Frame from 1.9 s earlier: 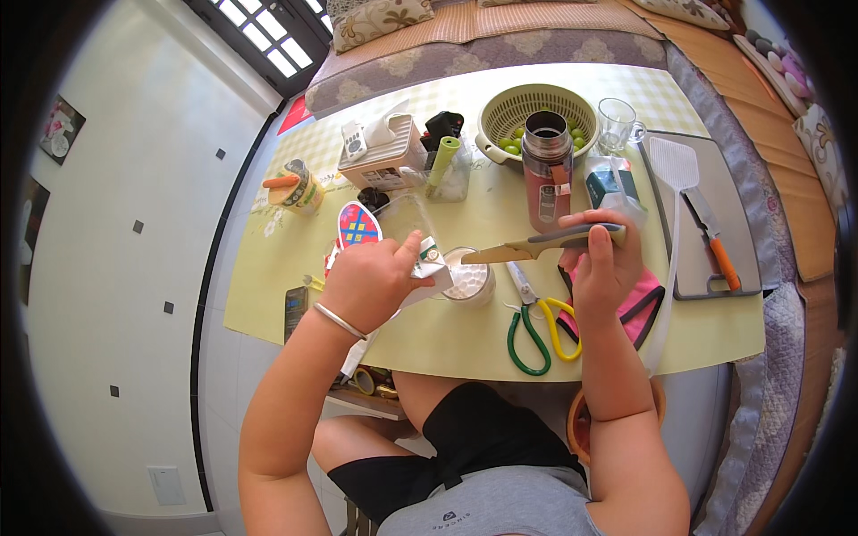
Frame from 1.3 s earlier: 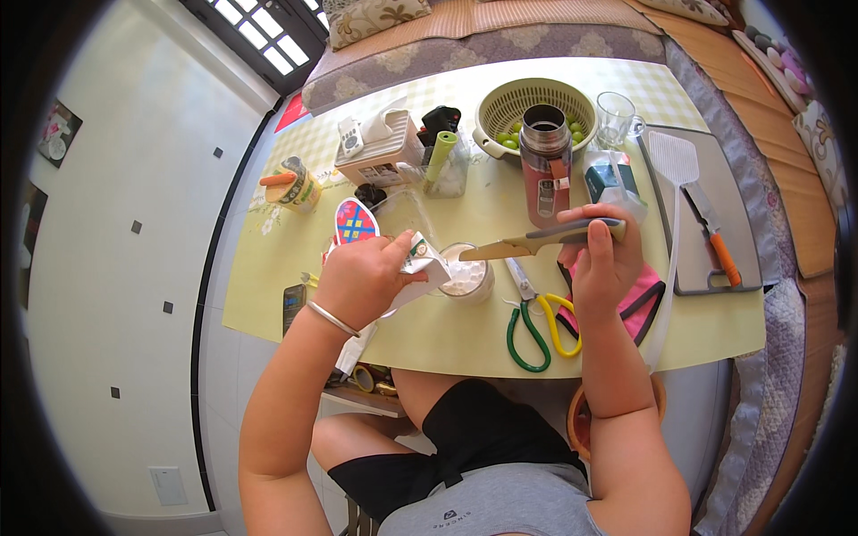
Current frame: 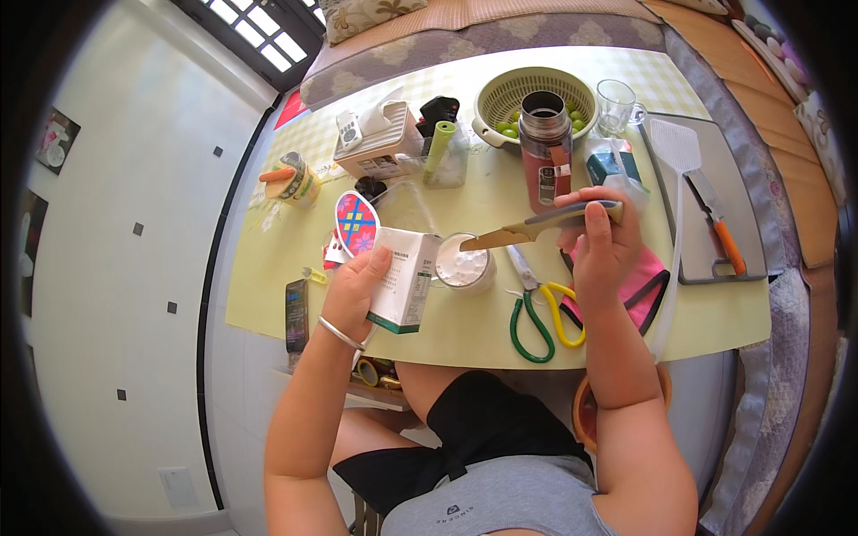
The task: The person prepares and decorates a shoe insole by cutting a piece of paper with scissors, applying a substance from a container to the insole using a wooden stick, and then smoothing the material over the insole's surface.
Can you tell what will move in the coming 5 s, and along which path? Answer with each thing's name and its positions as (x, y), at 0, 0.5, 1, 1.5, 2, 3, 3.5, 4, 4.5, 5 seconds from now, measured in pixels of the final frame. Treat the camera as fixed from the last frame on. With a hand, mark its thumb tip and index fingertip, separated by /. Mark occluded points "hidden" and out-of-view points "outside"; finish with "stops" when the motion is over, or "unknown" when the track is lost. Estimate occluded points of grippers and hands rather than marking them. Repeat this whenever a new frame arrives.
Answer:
white and green milk carton: (401, 280) (422, 296) (465, 379) (479, 404) (613, 404) (598, 403) stops
gold-bladed knife with gray handle: (536, 226) (537, 226) (531, 226) (567, 232) (609, 253) (590, 241) (526, 309) (473, 353) (476, 363) (529, 227)
white paper tissue: (355, 351) (355, 351) (355, 351) (355, 351) (369, 361) (386, 371) (385, 423) (391, 429) (410, 439) (383, 431)
left hand: (384, 248)/(404, 251) (400, 296)/(412, 274) (446, 395)/(449, 360) (460, 418)/(461, 390) (593, 419)/(583, 410) (402, 382)/(401, 379) (418, 406)/(421, 384) (365, 388)/(413, 374) (444, 402)/(453, 391) (382, 405)/(385, 399)
right hand: (595, 204)/(586, 193) (594, 199)/(586, 188) (593, 194)/(581, 185) (658, 190)/(640, 179) (698, 209)/(674, 194) (658, 216)/(636, 208) (587, 259)/(566, 257) (525, 293)/(511, 295) (515, 311)/(503, 308) (606, 187)/(586, 175)

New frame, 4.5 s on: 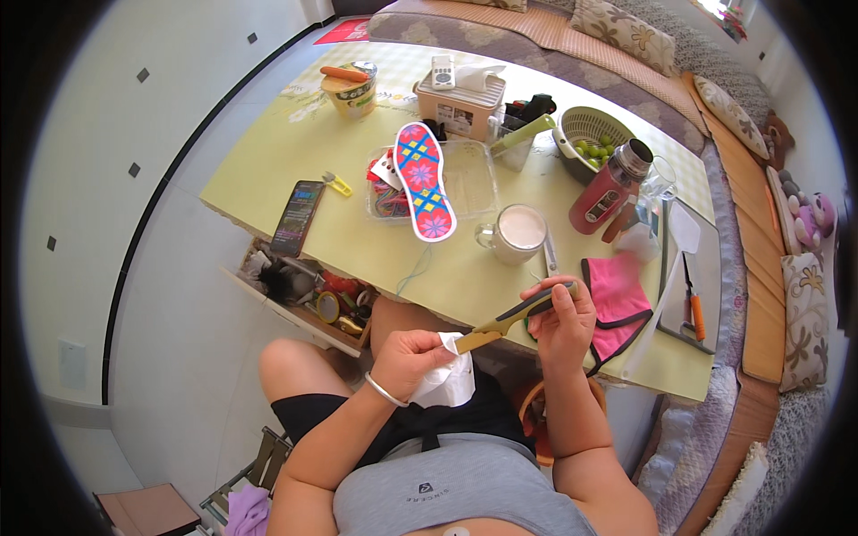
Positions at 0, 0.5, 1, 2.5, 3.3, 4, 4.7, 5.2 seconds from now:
gold-bladed knife with gray handle: (509, 320) (612, 224) (545, 220) (535, 213) stops
white paper tissue: (446, 374) (364, 369) (356, 363) (361, 361) stops
left hand: (449, 353)/(458, 346) (354, 342)/(358, 338) (351, 339)/(354, 337) (355, 337)/(360, 337) stops
right hand: (565, 285)/(552, 280) (679, 222)/(667, 209) (559, 199)/(560, 193) (545, 197)/(545, 191) stops

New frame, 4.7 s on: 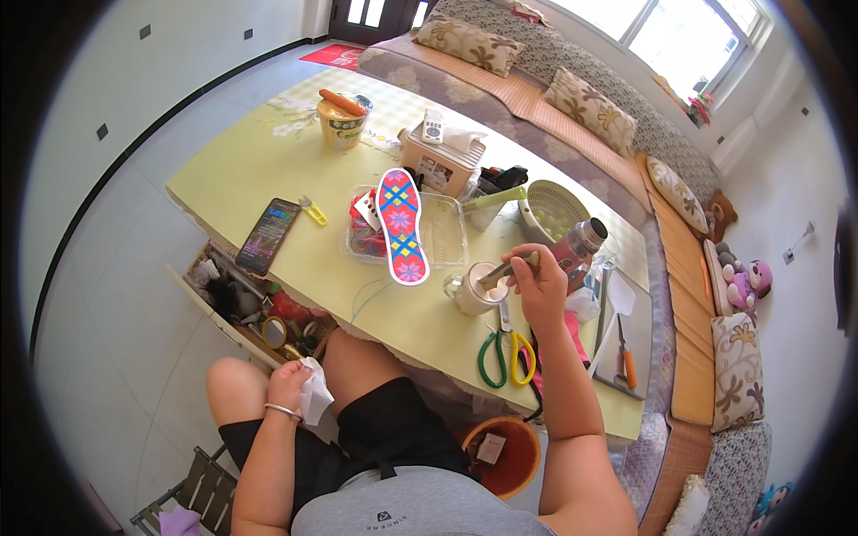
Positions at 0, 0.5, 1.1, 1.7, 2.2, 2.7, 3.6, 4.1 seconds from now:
gold-bladed knife with gray handle: (500, 272) (501, 269) (511, 272) (505, 272) (510, 271) (509, 276) (542, 275) (558, 297)
white paper tissue: (314, 390) (316, 391) (319, 393) (319, 392) (316, 394) (320, 378) (354, 358) (442, 339)
left hand: (308, 368)/(312, 367) (307, 371)/(311, 371) (312, 374)/(316, 373) (312, 376)/(314, 373) (310, 382)/(318, 371) (312, 383)/(313, 363) (347, 356)/(346, 343) (430, 335)/(430, 328)
right hand: (515, 259)/(516, 253) (515, 257)/(518, 252) (521, 260)/(524, 256) (519, 261)/(520, 257) (521, 262)/(521, 254) (520, 264)/(520, 257) (576, 267)/(575, 258) (597, 299)/(595, 288)

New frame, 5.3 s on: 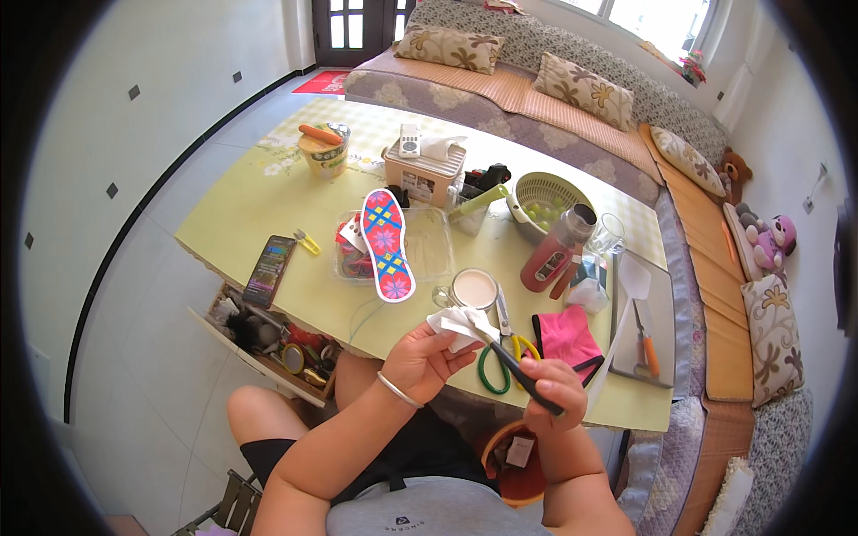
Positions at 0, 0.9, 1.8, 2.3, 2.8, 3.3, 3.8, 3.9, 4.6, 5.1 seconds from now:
gold-bladed knife with gray handle: (507, 359) (426, 359) (438, 377) (414, 379) (426, 388) (535, 338) (540, 317) (542, 294) (489, 186) (459, 184)
white paper tissue: (460, 327) (412, 351) (385, 347) (394, 351) (363, 334) (456, 331) (462, 377) (451, 377) (291, 382) (303, 377)
left hand: (448, 328)/(462, 312) (415, 355)/(415, 337) (386, 351)/(387, 333) (394, 362)/(400, 339) (362, 341)/(362, 317) (455, 356)/(463, 337) (451, 381)/(461, 363) (440, 381)/(449, 364) (291, 385)/(290, 369) (306, 381)/(304, 363)
right hand: (524, 404)/(540, 383) (433, 409)/(440, 383) (446, 422)/(436, 423) (441, 411)/(420, 432) (452, 421)/(439, 429) (532, 382)/(519, 380) (543, 356)/(528, 349) (543, 334)/(534, 325) (504, 191)/(505, 188) (458, 190)/(462, 180)

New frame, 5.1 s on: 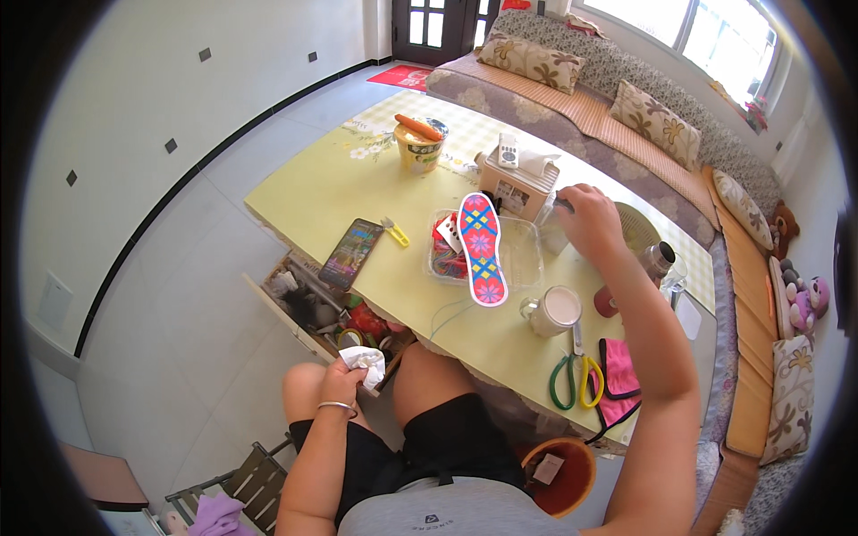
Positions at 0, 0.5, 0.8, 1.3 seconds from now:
gold-bladed knife with gray handle: (560, 204) (580, 214) stops
white paper tissue: (363, 364) (438, 415) (452, 404) (531, 367)
left hand: (365, 369)/(367, 351) (432, 422)/(443, 406) (445, 404)/(458, 394) (430, 409)/(442, 407)
right hand: (560, 210)/(564, 200) (466, 430)/(444, 399) (464, 424)/(455, 396) (541, 375)/(538, 364)

